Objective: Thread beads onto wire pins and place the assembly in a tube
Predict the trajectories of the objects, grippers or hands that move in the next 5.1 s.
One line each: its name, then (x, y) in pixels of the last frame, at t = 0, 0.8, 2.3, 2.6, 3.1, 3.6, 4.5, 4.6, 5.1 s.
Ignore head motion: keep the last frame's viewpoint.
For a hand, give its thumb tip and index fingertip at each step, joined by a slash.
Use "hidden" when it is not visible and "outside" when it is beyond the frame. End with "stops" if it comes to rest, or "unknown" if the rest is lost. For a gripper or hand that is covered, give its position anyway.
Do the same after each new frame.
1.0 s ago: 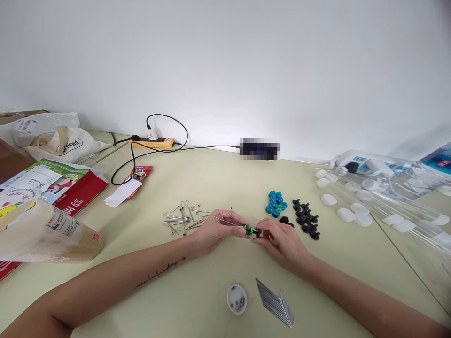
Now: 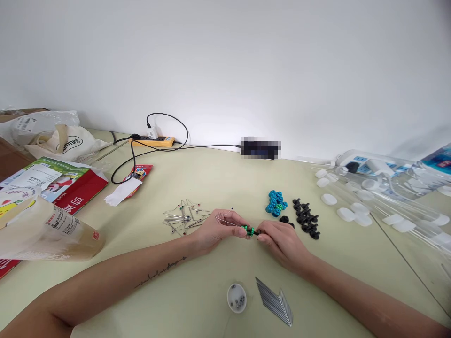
right hand: (261, 236)/(260, 239) (271, 239)/(255, 228) (270, 240)/(252, 227) (275, 244)/(253, 225) (273, 238)/(254, 221) (275, 238)/(254, 223) (268, 234)/(251, 221) stops

